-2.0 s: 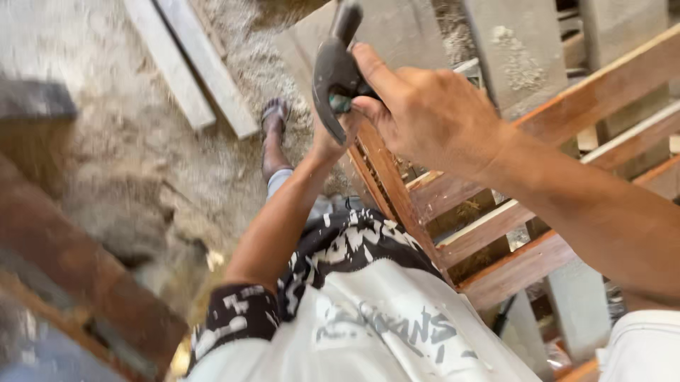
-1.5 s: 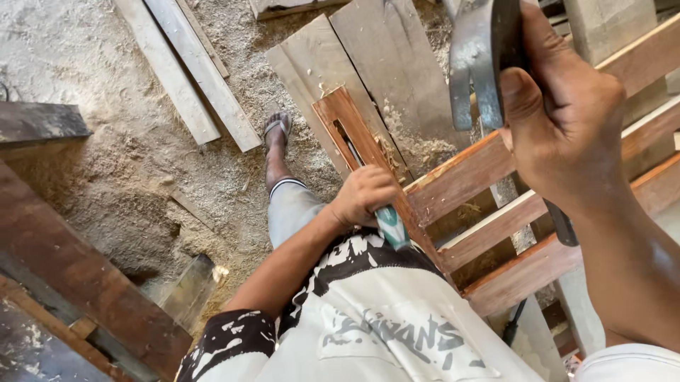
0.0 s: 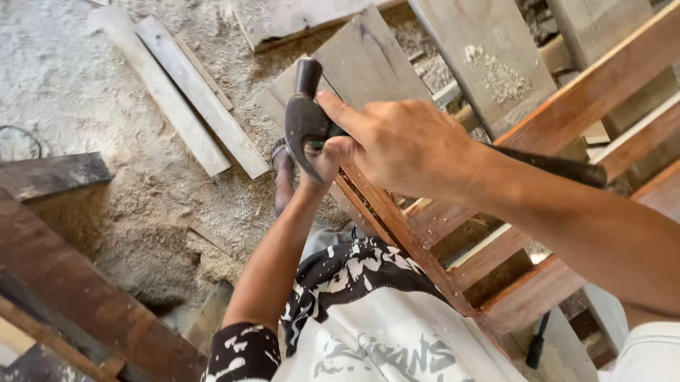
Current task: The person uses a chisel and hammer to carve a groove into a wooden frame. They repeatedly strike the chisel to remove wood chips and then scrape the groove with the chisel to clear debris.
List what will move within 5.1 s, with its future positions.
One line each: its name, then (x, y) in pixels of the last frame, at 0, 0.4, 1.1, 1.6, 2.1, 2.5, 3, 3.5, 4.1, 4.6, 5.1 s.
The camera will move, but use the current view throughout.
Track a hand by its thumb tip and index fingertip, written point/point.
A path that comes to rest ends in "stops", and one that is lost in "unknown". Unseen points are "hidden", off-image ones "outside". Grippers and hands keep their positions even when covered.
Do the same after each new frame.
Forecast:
black claw hammer: (324, 125) (508, 99) (454, 86) (250, 69) (214, 19) (398, 48) (510, 126) (496, 134) (478, 155) (474, 158) (418, 137)
teal and white handled chisel: (317, 145) (385, 235) (294, 119) (293, 127) (291, 132) (349, 182) (350, 197) (398, 198) (399, 242) (307, 161) (292, 135)
left hand: (340, 130)/(335, 125) (386, 224)/(383, 211) (323, 120)/(321, 122) (316, 135)/(321, 142) (311, 135)/(302, 125) (365, 176)/(353, 165) (366, 183)/(355, 180) (400, 191)/(392, 184) (398, 222)/(395, 212) (338, 147)/(331, 153) (326, 131)/(317, 134)
right hand: (323, 138)/(317, 69) (512, 114)/(497, 49) (462, 119)/(453, 41) (292, 129)/(276, 50) (319, 118)/(303, 66) (402, 73)/(385, 22) (516, 143)/(516, 76) (503, 169)/(508, 101) (490, 171)/(494, 118) (487, 180)/(489, 122) (418, 178)/(430, 96)

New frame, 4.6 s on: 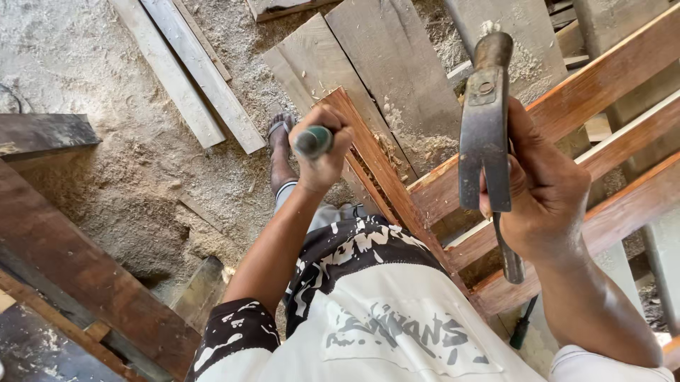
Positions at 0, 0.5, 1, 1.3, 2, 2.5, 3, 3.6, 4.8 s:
black claw hammer: (491, 143) (440, 112) (332, 88) (286, 77) (338, 70) (595, 197) (467, 330) (434, 345) (459, 324)
teal and white handled chisel: (316, 142) (302, 115) (312, 127) (317, 132) (372, 190) (417, 236) (477, 211) (467, 242) (419, 252)
left hand: (347, 130)/(340, 135) (336, 114)/(327, 116) (336, 127)/(335, 121) (336, 120)/(337, 118) (356, 91)/(364, 101) (416, 233)/(422, 220) (472, 237)/(471, 230) (457, 264)/(458, 259) (411, 257)/(414, 262)
right hand: (502, 166)/(509, 108) (435, 155)/(457, 69) (346, 137)/(339, 35) (316, 118)/(303, 48) (338, 74)/(335, 28) (606, 196)/(606, 161) (474, 334)/(476, 318) (444, 350)/(427, 333) (452, 312)/(454, 309)

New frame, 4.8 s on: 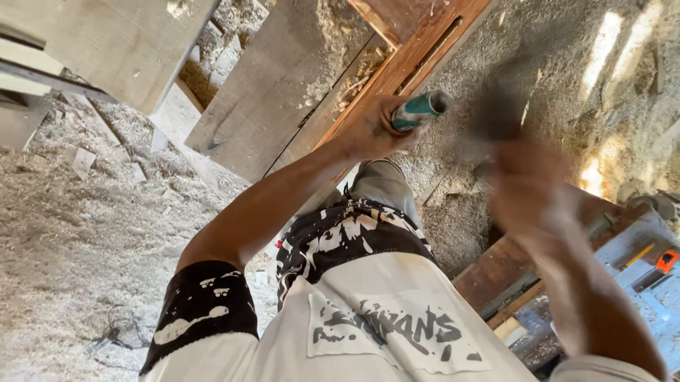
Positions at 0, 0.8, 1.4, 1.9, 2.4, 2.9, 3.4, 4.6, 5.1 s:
black claw hammer: (505, 111) (501, 115) (553, 171) (552, 192) (504, 130) (477, 114) (535, 134) (593, 169) (632, 132)
teal and white handled chisel: (408, 116) (408, 120) (410, 156) (406, 133) (420, 134) (411, 124) (400, 143) (404, 127) (402, 114)
left hand: (416, 131)/(423, 120) (415, 138)/(420, 130) (418, 167)/(426, 143) (420, 152)/(428, 140) (421, 155)/(433, 145) (422, 137)/(426, 133) (410, 174)/(411, 158) (421, 148)/(423, 140) (410, 141)/(426, 125)
right hand: (472, 149)/(476, 119) (475, 133)/(465, 123) (578, 148)/(548, 164) (569, 185)/(540, 187) (532, 162)/(514, 141) (500, 129)/(485, 107) (537, 117)/(518, 109) (598, 186)/(569, 184) (507, 148)/(516, 111)

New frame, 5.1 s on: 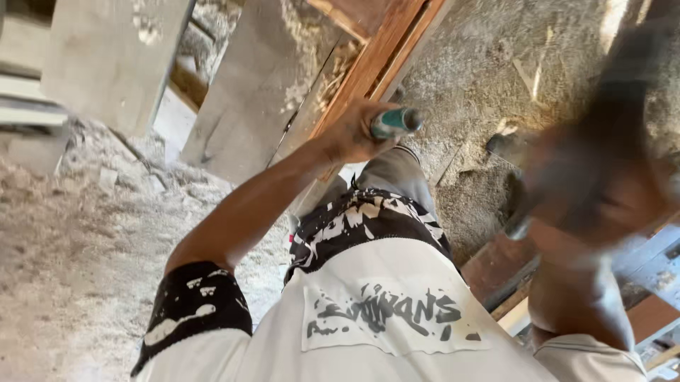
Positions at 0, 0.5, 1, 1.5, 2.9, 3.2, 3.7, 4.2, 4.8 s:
black claw hammer: (600, 138) (500, 70) (537, 138) (538, 156) (451, 93) (523, 164) (530, 94) outside outside
teal and white handled chisel: (387, 124) (400, 103) (322, 198) (384, 115) (398, 106) (347, 219) (351, 10) outside outside
left hand: (397, 150)/(411, 133) (399, 127)/(394, 124) (354, 191)/(347, 194) (409, 136)/(409, 128) (406, 124)/(402, 125) (362, 195)/(369, 195) (371, 15)/(347, 5) (410, 14)/outside outside
right hand: (472, 161)/(480, 122) (508, 84)/(481, 92) (549, 109)/(529, 136) (557, 133)/(534, 152) (470, 113)/(465, 85) (528, 140)/(518, 116) (519, 95)/(531, 76) outside outside

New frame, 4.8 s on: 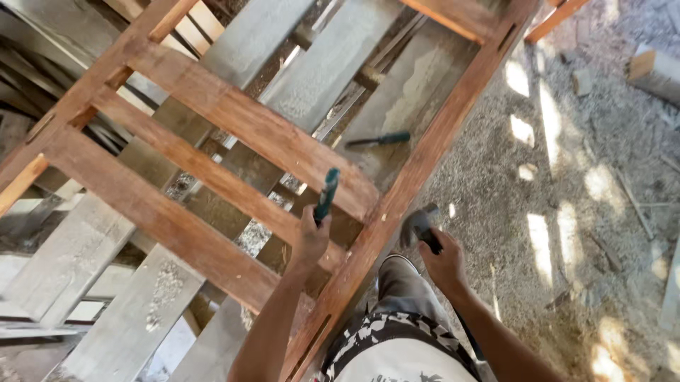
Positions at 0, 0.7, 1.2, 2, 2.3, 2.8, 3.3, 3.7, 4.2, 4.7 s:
black claw hammer: (428, 238) (358, 84) (374, 81) stops
teal and white handled chisel: (325, 202) (296, 96) (301, 87) (293, 99) (170, 241) stops
narrow dark green handled chisel: (380, 139) (380, 139) (380, 139) (391, 204) (404, 177) (359, 256) (319, 326) (316, 321) (311, 329) (315, 323)
left hand: (327, 213)/(319, 207) (308, 98)/(296, 106) (315, 92)/(305, 109) (309, 103)/(295, 121) (312, 200)/(312, 203) outside outside outside outside outside
right hand: (421, 240)/(428, 228) (350, 85)/(351, 71) (366, 130)/(369, 135) (378, 201)/(376, 190) (392, 192)/(391, 185) (326, 296)/(322, 290) outside/(277, 371) (272, 377)/(276, 366) outside/(267, 374) (278, 380)/(272, 362)

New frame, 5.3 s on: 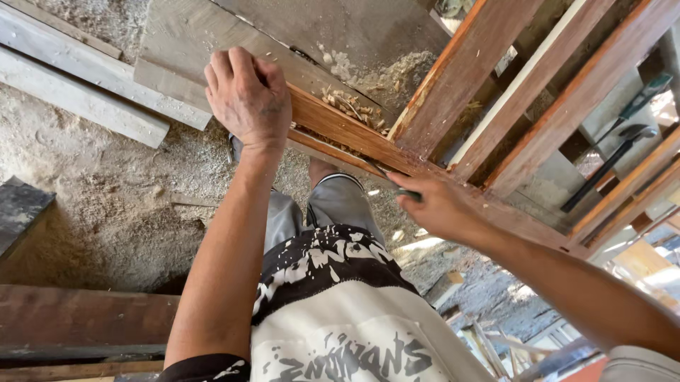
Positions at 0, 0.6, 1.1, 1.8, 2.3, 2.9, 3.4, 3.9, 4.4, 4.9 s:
narrow dark green handled chisel: (395, 183) (394, 195) (386, 193) (399, 193) (386, 180) (421, 189) (380, 188) (399, 175) (414, 194) (385, 188)
right hand: (397, 201)/(385, 175) (398, 215)/(391, 190) (393, 211)/(386, 187) (396, 215)/(399, 188) (391, 197)/(385, 172) (426, 208)/(412, 187) (380, 204)/(381, 178) (408, 195)/(395, 180) (422, 215)/(411, 188) (388, 202)/(382, 178)

